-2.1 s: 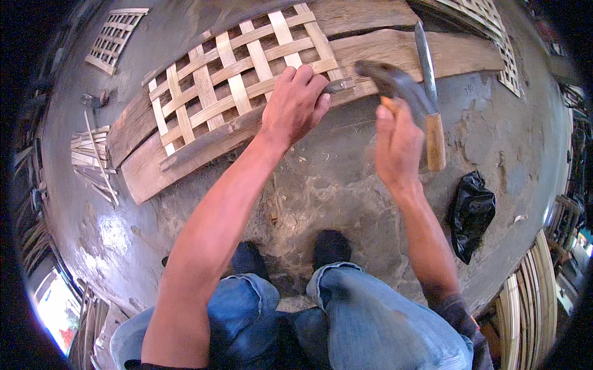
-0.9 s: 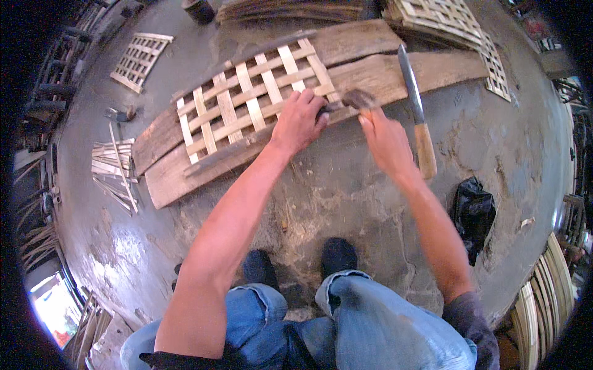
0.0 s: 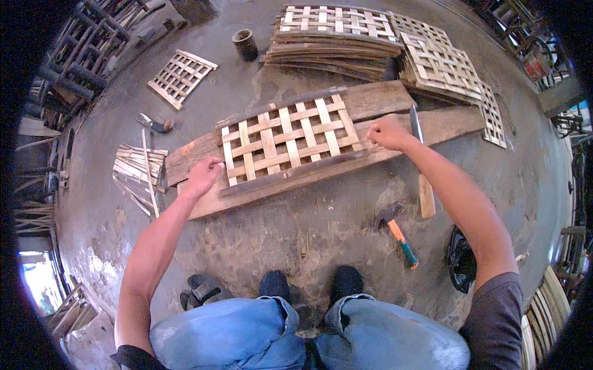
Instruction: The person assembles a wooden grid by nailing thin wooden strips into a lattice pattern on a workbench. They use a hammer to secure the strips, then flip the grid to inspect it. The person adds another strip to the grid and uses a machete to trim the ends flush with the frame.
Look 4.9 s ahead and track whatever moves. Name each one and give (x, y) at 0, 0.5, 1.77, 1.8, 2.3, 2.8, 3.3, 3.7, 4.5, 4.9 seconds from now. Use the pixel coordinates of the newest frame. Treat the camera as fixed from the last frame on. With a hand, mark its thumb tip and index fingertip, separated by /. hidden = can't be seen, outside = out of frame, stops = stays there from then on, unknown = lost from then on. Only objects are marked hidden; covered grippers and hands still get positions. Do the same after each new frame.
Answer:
woven bamboo lattice panel: (289, 141) (287, 136) (285, 162) (281, 164) (292, 178) (299, 186) (295, 189) (299, 190) stops
claw hammer with orange and teal handle: (397, 233) (397, 233) (397, 233) (397, 233) (397, 233) (397, 233) (397, 233) (397, 233) (420, 245) (359, 152)
left hand: (220, 168)/(217, 165) (220, 159)/(219, 149) (174, 155)/(185, 157) (174, 156)/(185, 157) (206, 164)/(213, 169) (224, 183)/(223, 191) (253, 138)/(245, 135) (286, 153)/(278, 147) stops
right hand: (367, 135)/(369, 140) (360, 129)/(364, 131) (390, 116)/(394, 128) (390, 116)/(393, 128) (378, 132)/(378, 142) (355, 149)/(359, 153) (355, 149)/(370, 148) (382, 176)/(389, 179) (416, 246)/(417, 243) (358, 154)/(362, 159)

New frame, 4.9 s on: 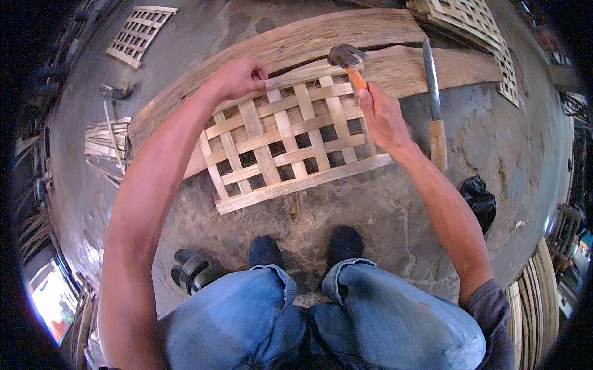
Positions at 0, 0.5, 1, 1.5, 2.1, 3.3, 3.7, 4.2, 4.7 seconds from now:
claw hammer with orange and teal handle: (361, 89) (349, 91) (334, 95) (316, 95) (285, 97) (227, 125) (336, 95) (344, 93) (383, 94)
left hand: (270, 88)/(260, 83) (269, 90)/(262, 84) (260, 76)/(251, 74) (276, 92)/(263, 83) (237, 103)/(230, 97) (199, 121)/(198, 117) (193, 126)/(190, 121) (302, 68)/(296, 63) (317, 72)/(317, 66)
right hand: (362, 91)/(365, 97) (346, 93)/(353, 102) (332, 100)/(342, 107) (314, 102)/(324, 108) (280, 104)/(294, 110) (223, 133)/(237, 131) (328, 103)/(336, 111) (344, 97)/(346, 109) (383, 96)/(381, 107)

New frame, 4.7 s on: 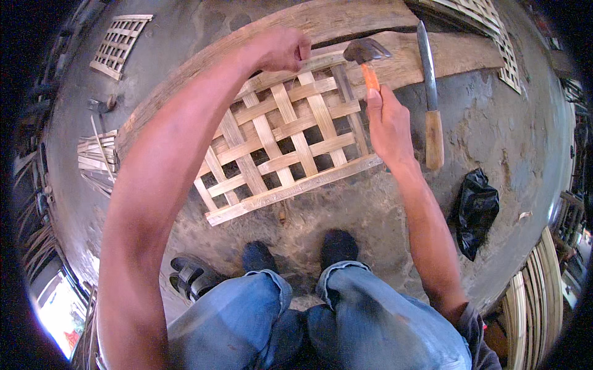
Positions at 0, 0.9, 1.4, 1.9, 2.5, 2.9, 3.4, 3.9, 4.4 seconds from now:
claw hammer with orange and teal handle: (373, 86) (375, 83) (366, 82) (370, 75) (364, 78) (371, 74) (360, 80) (328, 85) (326, 87)
left hand: (300, 66)/(300, 59) (308, 69)/(297, 63) (309, 66)/(296, 62) (311, 69)/(300, 62) (291, 55)/(279, 55) (309, 70)/(296, 63) (269, 71)/(263, 67) (266, 83)/(257, 80) (265, 83)/(250, 83)
right hand: (372, 89)/(372, 100) (373, 87)/(368, 93) (365, 87)/(366, 93) (361, 85)/(373, 88) (362, 86)/(375, 87) (363, 83)/(375, 84) (357, 89)/(368, 87) (322, 94)/(336, 93) (323, 96)/(335, 93)

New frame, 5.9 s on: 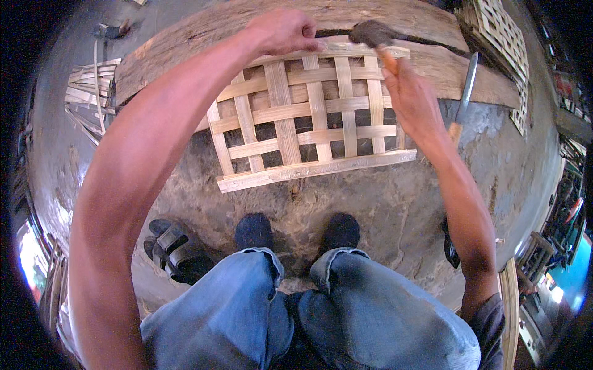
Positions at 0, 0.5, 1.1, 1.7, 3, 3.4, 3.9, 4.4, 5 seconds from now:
claw hammer with orange and teal handle: (391, 66) (392, 75) (367, 66) (333, 67) (316, 90) (301, 86) (304, 87) (299, 77) (299, 68)
left hand: (324, 49)/(304, 40) (323, 48)/(306, 42) (259, 63)/(244, 56) (258, 59)/(244, 55) (249, 64)/(227, 60) (247, 63)/(228, 59) stops
right hand: (388, 74)/(397, 74) (384, 80)/(395, 79) (358, 76)/(371, 76) (328, 77)/(343, 74) (309, 87)/(309, 96) (299, 81)/(299, 94) (299, 83)/(301, 95) (295, 85)/(310, 87) (297, 76)/(314, 74)

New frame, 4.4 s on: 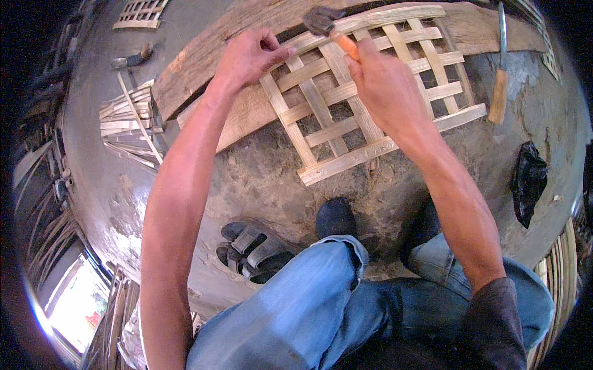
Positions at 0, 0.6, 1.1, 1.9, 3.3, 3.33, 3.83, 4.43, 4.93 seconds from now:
claw hammer with orange and teal handle: (353, 53) (350, 44) (351, 42) (352, 46) (308, 92) (307, 91) (300, 85) (311, 83) (306, 77)
left hand: (296, 53)/(273, 53) (297, 53)/(275, 54) (299, 53)/(276, 53) (278, 43)/(267, 45) (253, 82)/(243, 83) (254, 82)/(244, 82) (250, 76)/(244, 76) stops
right hand: (352, 62)/(366, 61) (351, 52)/(366, 48) (348, 51)/(365, 47) (357, 58)/(370, 52) (299, 87)/(312, 98) (298, 89)/(310, 99) (291, 83)/(307, 88) (301, 88)/(315, 92) (294, 80)/(310, 91)

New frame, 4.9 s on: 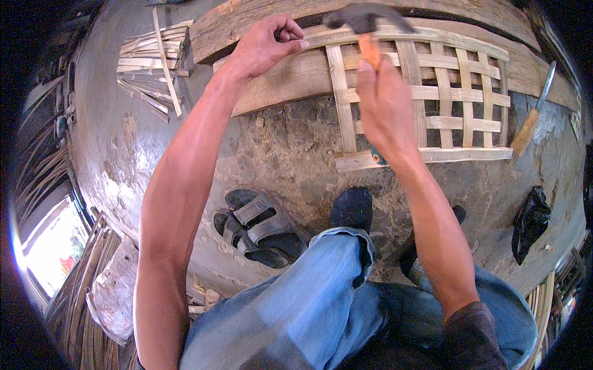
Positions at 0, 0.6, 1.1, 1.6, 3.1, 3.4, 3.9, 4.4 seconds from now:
claw hammer with orange and teal handle: (372, 63) (358, 58) (358, 49) (363, 53) (467, 67) (440, 61) (434, 51) (367, 51)
left hand: (305, 47)/(297, 38) (307, 47)/(298, 39) (307, 51)/(298, 43) (316, 52)/(304, 47) (307, 56)/(301, 44) (309, 52)/(300, 46) (319, 51)/(299, 38) (321, 52)/(301, 40)
right hand: (363, 61)/(369, 77) (354, 66)/(371, 67) (361, 58)/(375, 52) (368, 63)/(380, 56) (467, 75)/(473, 76) (440, 70)/(451, 72) (435, 63)/(446, 66) (371, 63)/(384, 62)

